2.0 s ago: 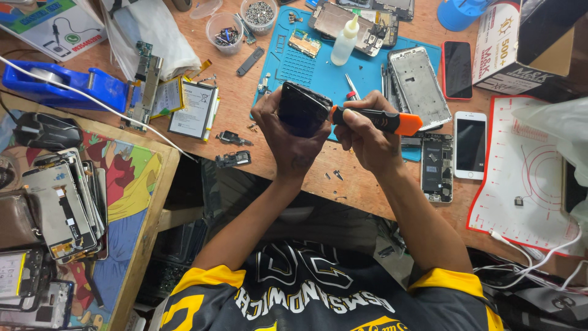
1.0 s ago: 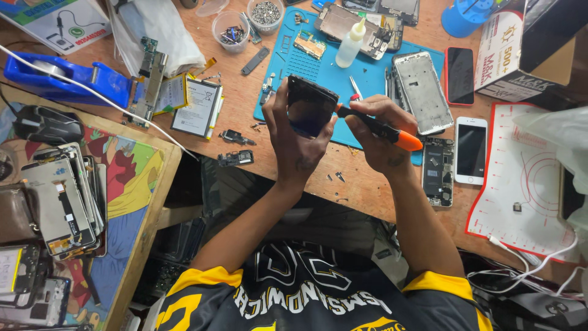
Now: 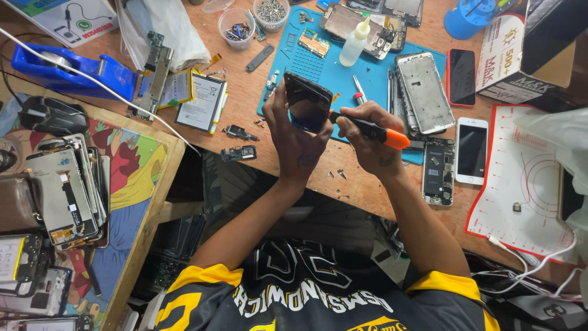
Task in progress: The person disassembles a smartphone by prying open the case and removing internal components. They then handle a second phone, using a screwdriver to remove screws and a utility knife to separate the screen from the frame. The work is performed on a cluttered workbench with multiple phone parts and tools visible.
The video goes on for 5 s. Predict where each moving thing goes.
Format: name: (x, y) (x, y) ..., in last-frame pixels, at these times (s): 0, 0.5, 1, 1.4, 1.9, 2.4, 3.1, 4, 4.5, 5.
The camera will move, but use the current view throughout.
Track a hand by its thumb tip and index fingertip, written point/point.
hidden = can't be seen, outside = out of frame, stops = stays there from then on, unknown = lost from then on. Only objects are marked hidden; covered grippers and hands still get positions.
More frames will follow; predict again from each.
smartphone frame with black rim and grey inner plate: (309, 99) (309, 100) (308, 97) (319, 105) (331, 129) (333, 132) (335, 132) (337, 144) (336, 150) (340, 148)
cracked phone screen panel with silver back: (308, 104) (307, 104) (306, 101) (317, 108) (330, 131) (333, 134) (335, 134) (337, 145) stops
orange and black utility knife: (371, 130) (372, 123) (371, 119) (390, 132) (414, 123) (413, 122) (409, 117) (408, 113) (413, 122) (411, 116)
left hand: (329, 120)/(280, 81) (327, 122)/(281, 82) (325, 122)/(279, 80) (330, 126)/(295, 79) (320, 152)/(327, 101) (325, 160)/(335, 104) (329, 160)/(335, 100) (343, 171)/(341, 108) (344, 181)/(350, 125) (342, 171)/(348, 120)
right hand: (342, 121)/(345, 115) (346, 114)/(345, 115) (348, 111)/(347, 111) (357, 119)/(361, 113) (377, 117)/(382, 113) (374, 124)/(380, 111) (369, 120)/(375, 108) (372, 119)/(376, 109) (376, 140)/(374, 122) (377, 132)/(376, 116)

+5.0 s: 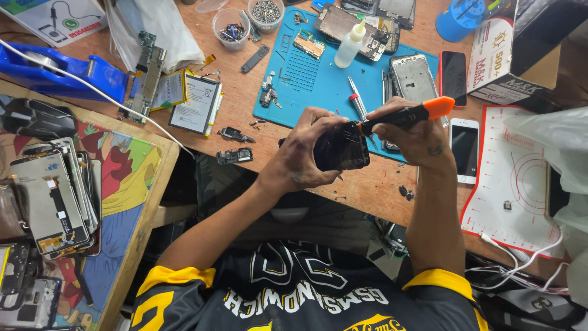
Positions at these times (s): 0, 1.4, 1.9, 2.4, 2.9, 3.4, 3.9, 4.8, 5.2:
smartphone frame with black rim and grey inner plate: (337, 148) (345, 123) (357, 129) (352, 140) (341, 150) (340, 152) (339, 146) (370, 127) (366, 122)
cracked phone screen panel with silver back: (336, 149) (332, 127) (336, 136) (335, 146) (325, 154) (324, 155) (318, 150) (273, 136) (259, 135)
orange and black utility knife: (407, 116) (367, 116) (360, 133) stops
left hand: (339, 171)/(346, 120) (346, 157)/(333, 98) (345, 173)/(343, 104) (344, 176)/(338, 115) (337, 181)/(331, 121) (336, 182)/(328, 124) (329, 178)/(313, 123) (263, 155)/(245, 110) (297, 148)/(279, 123)
right hand: (374, 132)/(373, 116) (362, 106)/(369, 93) (344, 161)/(347, 99) (340, 174)/(342, 110) (335, 181)/(335, 122) (336, 184)/(336, 125) (337, 177)/(339, 118) (387, 148)/(395, 89) (395, 147)/(400, 79)

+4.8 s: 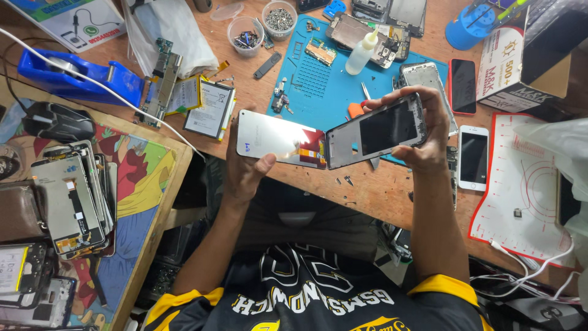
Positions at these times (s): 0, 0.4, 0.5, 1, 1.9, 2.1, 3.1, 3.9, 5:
smartphone frame with black rim and grey inner plate: (377, 131) (372, 127) (371, 121) (381, 124) (370, 101) (366, 104) (360, 92) (359, 93) (292, 130)
cracked phone screen panel with silver back: (280, 140) (267, 139) (265, 139) (264, 142) (266, 144) (260, 146) (72, 187) (71, 197) (71, 197)
left hand: (271, 158)/(254, 114) (304, 151)/(286, 127) (299, 146)/(278, 112) (300, 145)/(290, 119) (294, 164)/(292, 130) (289, 165)/(289, 137) (43, 194)/(38, 188) outside (301, 145)/(290, 135)
right hand: (394, 153)/(402, 95) (402, 151)/(406, 85) (404, 142)/(407, 77) (335, 168)/(341, 99) (373, 150)/(327, 115) (370, 152)/(323, 118) (348, 144)/(328, 105) (358, 137)/(332, 103) (376, 104)/(376, 100)

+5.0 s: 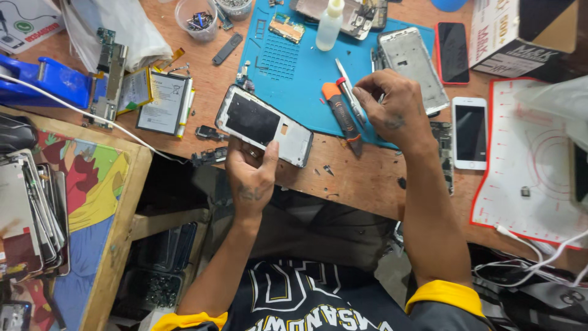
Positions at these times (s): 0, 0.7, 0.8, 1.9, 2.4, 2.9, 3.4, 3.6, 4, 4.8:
smartphone frame with black rim and grey inner plate: (264, 126) (261, 140) (255, 143) (221, 165) (204, 172) (195, 158) (196, 163) (194, 165) (191, 162) (200, 157)
metal tweezers: (350, 87) (349, 83) (351, 79) (369, 168) (343, 185) (401, 168) (397, 163) stops
left hand: (275, 142)/(263, 131) (272, 147)/(260, 131) (267, 151)/(248, 123) (264, 171)/(207, 136) (248, 171)/(183, 142) (234, 157)/(170, 134) (230, 161)/(169, 137) (228, 162)/(168, 139) (224, 160)/(163, 135) (234, 156)/(174, 131)
right hand: (358, 89)/(359, 85) (354, 94)/(361, 90) (357, 87)/(363, 87) (361, 174)/(362, 161) (325, 170)/(325, 160) (381, 169)/(392, 153) (289, 202)/(324, 160) (274, 188)/(312, 143) (252, 176)/(249, 150) (270, 183)/(267, 158)

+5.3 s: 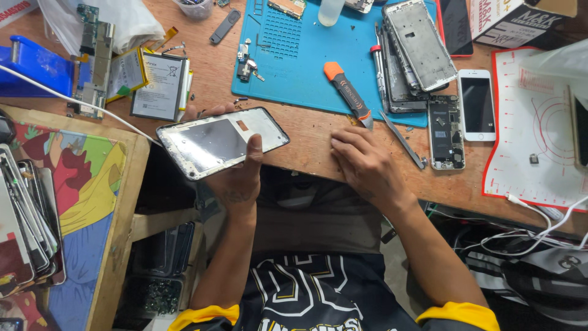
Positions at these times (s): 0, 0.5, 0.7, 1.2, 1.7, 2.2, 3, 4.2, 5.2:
smartphone frame with black rim and grey inner plate: (222, 142) (252, 137) (260, 135) (262, 136) (265, 134) (279, 133) (280, 139) (293, 158) (280, 144)
metal tweezers: (402, 140) (402, 140) (402, 140) (402, 140) (402, 140) (402, 140) (397, 137) (349, 166) (350, 148)
left hand: (259, 136)/(195, 112) (286, 136)/(228, 111) (291, 134)/(237, 111) (293, 135)/(238, 113) (295, 136)/(245, 111) (321, 145)/(275, 102) (317, 151)/(282, 104) (329, 157)/(288, 117) (314, 148)/(273, 102)
right hand: (333, 152)/(332, 139) (368, 181)/(360, 163) (401, 200)/(390, 181) (451, 231)/(450, 219) (473, 240)/(470, 222) (422, 199)/(429, 187) (390, 131)/(394, 120) (353, 170)/(340, 148) (348, 146)/(341, 134)

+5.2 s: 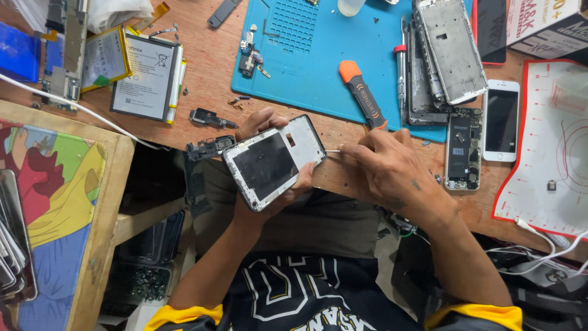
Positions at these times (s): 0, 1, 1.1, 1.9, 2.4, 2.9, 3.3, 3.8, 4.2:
smartphone frame with black rim and grey inner plate: (274, 162) (275, 161) (276, 162) (281, 161) (278, 156) (288, 173) (303, 186) (294, 185) (280, 171)
left hand: (312, 167)/(269, 114) (311, 167)/(270, 109) (312, 168)/(272, 109) (316, 169)/(279, 110) (313, 164)/(273, 104) (329, 171)/(285, 129) (337, 175)/(297, 151) (332, 175)/(286, 146) (319, 164)/(275, 131)
right hand: (350, 166)/(344, 153) (366, 165)/(343, 154) (366, 165)/(342, 155) (363, 166)/(350, 154) (362, 160)/(351, 140) (353, 177)/(344, 158) (352, 185)/(344, 160) (351, 182)/(341, 156) (350, 173)/(332, 146)

